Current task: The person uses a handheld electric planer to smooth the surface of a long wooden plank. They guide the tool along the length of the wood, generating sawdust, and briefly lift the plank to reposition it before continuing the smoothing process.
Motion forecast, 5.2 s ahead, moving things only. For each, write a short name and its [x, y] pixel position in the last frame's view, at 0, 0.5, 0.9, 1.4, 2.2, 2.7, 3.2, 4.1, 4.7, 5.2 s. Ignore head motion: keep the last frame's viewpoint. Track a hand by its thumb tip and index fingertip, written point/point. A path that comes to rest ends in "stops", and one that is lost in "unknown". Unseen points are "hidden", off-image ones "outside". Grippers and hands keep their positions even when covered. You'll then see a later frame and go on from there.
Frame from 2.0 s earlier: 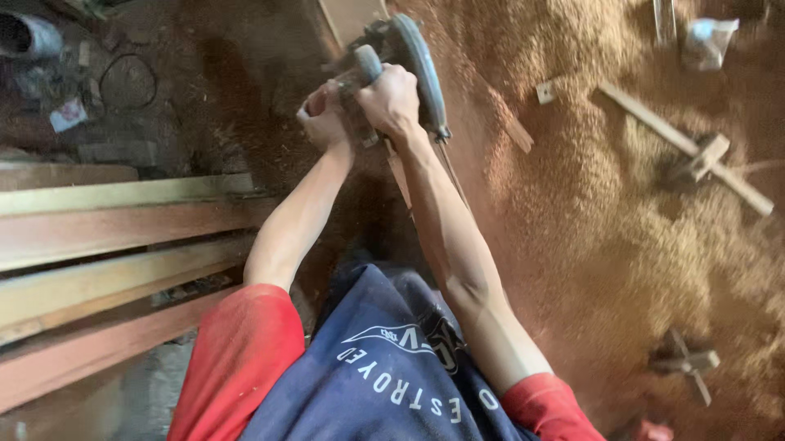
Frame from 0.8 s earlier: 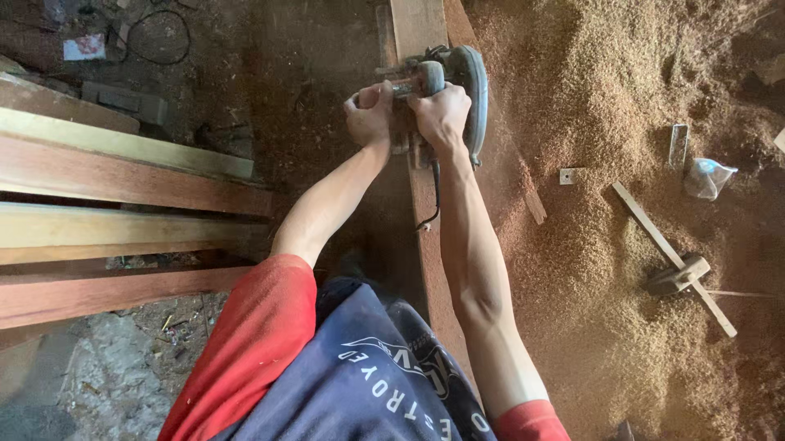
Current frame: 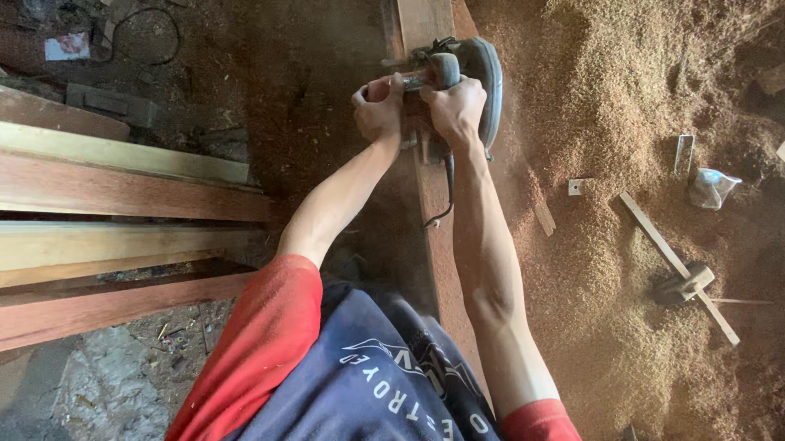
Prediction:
red and grey handheld circular saw: [440, 88] [438, 77] [437, 68] [442, 69] [444, 67] [428, 69] [433, 76] [435, 51] [432, 31] [428, 17]
left hand: [400, 76]/[365, 88] [397, 66]/[366, 78] [396, 67]/[367, 73] [369, 107]/[376, 122] [428, 154]/[420, 155] [437, 170]/[429, 156] [393, 163]/[384, 155] [379, 122]/[381, 125] [378, 109]/[381, 111] [375, 101]/[377, 103]
right hand: [427, 91]/[435, 87] [423, 80]/[434, 77] [421, 71]/[432, 69] [426, 65]/[439, 60] [434, 65]/[440, 54] [422, 78]/[419, 72] [425, 88]/[424, 87] [415, 59]/[426, 55] [409, 42]/[423, 36] [408, 26]/[420, 22]

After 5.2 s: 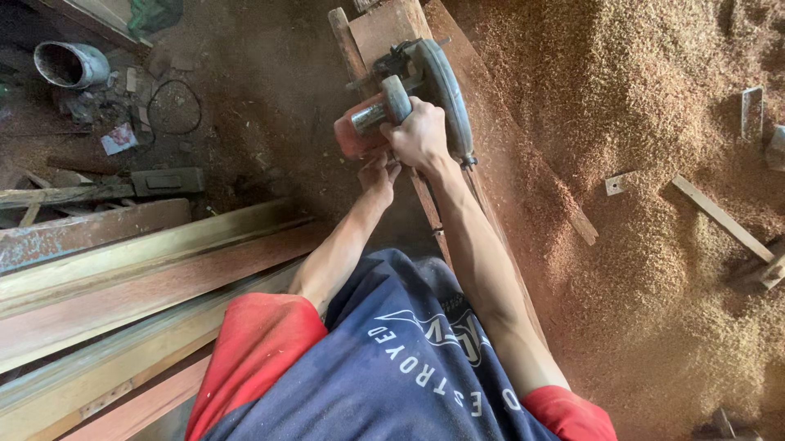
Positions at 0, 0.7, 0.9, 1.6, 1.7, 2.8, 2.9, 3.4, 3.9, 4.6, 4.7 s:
red and grey handheld circular saw: [405, 108] [407, 92] [410, 84] [407, 59] [404, 55] [370, 29] [368, 27] [364, 20] [356, 4] stops
left hand: [382, 152]/[386, 151] [380, 140]/[372, 132] [377, 132]/[369, 125] [365, 116]/[362, 112] [364, 114]/[361, 111] [361, 95]/[360, 97] [361, 94]/[361, 96] [357, 90]/[358, 93] [351, 78]/[354, 80] [356, 77]/[362, 85] [363, 104]/[370, 111]
right hand: [388, 126]/[399, 113] [381, 109]/[399, 97] [382, 102]/[397, 90] [388, 81]/[389, 72] [386, 76]/[387, 68] [352, 47]/[366, 35] [354, 47]/[366, 37] [354, 39]/[363, 29] [344, 21]/[354, 11] [335, 12]/outside [337, 18]/outside

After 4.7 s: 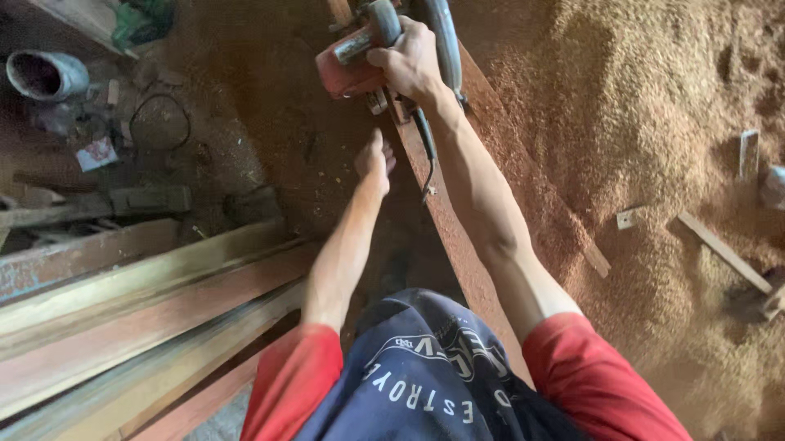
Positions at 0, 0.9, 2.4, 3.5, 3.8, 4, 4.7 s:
red and grey handheld circular saw: [390, 42] [596, 364] outside outside outside outside outside
long wooden plank: [476, 276] [476, 276] [499, 342] [436, 322] [427, 360] [426, 387] [443, 414]
left hand: [378, 133]/[383, 139] [456, 261]/[477, 270] [365, 342]/[370, 326] [417, 384]/[397, 362] [415, 411]/[412, 395] outside outside
right hand: [374, 56]/[382, 36] [576, 389]/[587, 370] outside outside outside outside outside

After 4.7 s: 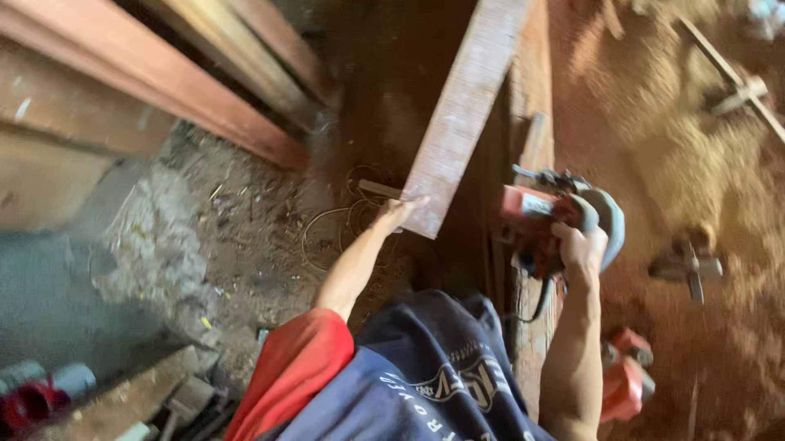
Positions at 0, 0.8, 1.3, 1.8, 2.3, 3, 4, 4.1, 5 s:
red and grey handheld circular saw: [562, 220] [566, 344] [616, 426] outside outside [571, 437] [567, 403] [566, 401] [567, 379]
long wooden plank: [472, 86] [487, 215] [540, 265] [586, 322] [603, 300] stops
left hand: [427, 203]/[414, 204] [445, 317]/[431, 305] [496, 333]/[464, 336] [550, 333]/[513, 343] [481, 323]/[470, 324] [522, 429]/[505, 404] [509, 384]/[492, 371] [507, 380]/[491, 369] [495, 349]/[494, 345]
right hand: [556, 228]/[559, 217] [561, 363]/[564, 346] outside/[612, 440] outside outside outside outside/[574, 429] [565, 439]/[574, 425] [564, 411]/[574, 399]

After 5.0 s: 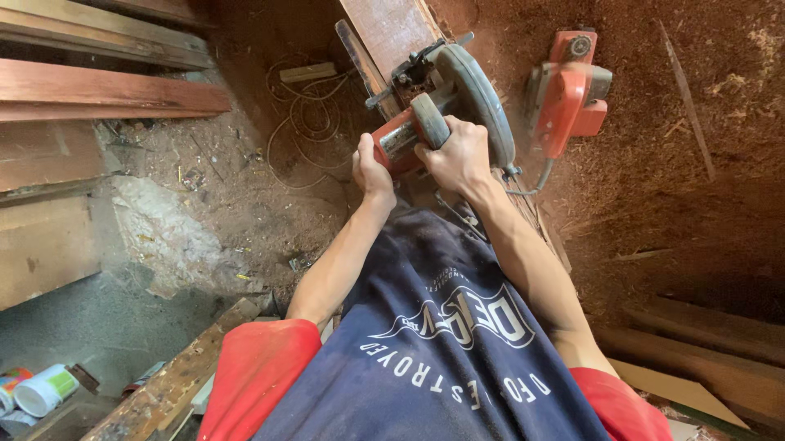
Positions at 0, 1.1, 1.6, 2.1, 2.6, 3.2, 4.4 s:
red and grey handheld circular saw: [438, 118] [425, 93] [415, 76] [408, 60] [399, 51] [394, 32] outside
left hand: [361, 135]/[375, 136] [366, 115]/[369, 117] [357, 98]/[350, 119] [351, 83]/[345, 107] [367, 83]/[345, 82] [339, 62]/[344, 47] [329, 77]/[341, 75]
right hand: [418, 146]/[430, 130] [404, 122]/[418, 108] [396, 103]/[410, 94] [386, 86]/[399, 74] [381, 73]/[395, 62] [383, 40]/[388, 27] outside

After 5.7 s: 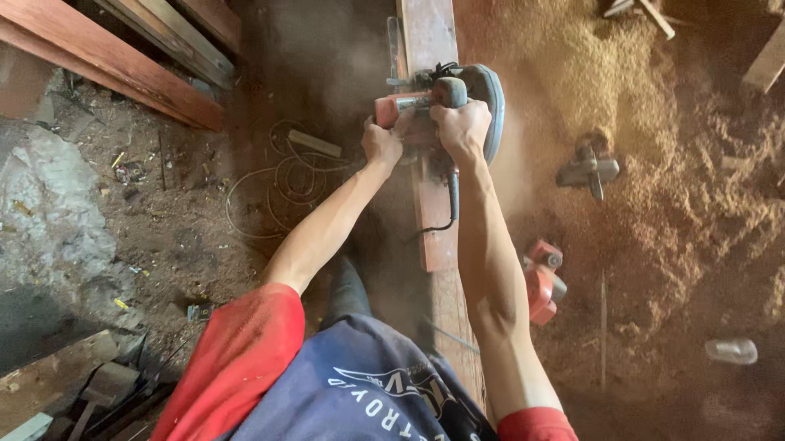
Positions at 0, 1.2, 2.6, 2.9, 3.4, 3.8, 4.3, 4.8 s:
red and grey handheld circular saw: [444, 108] [436, 43] outside outside outside outside outside outside
left hand: [408, 114]/[382, 119] [405, 52]/[380, 64] outside outside outside outside outside outside
right hand: [437, 110]/[441, 111] [427, 42]/[433, 45] outside outside outside outside outside outside

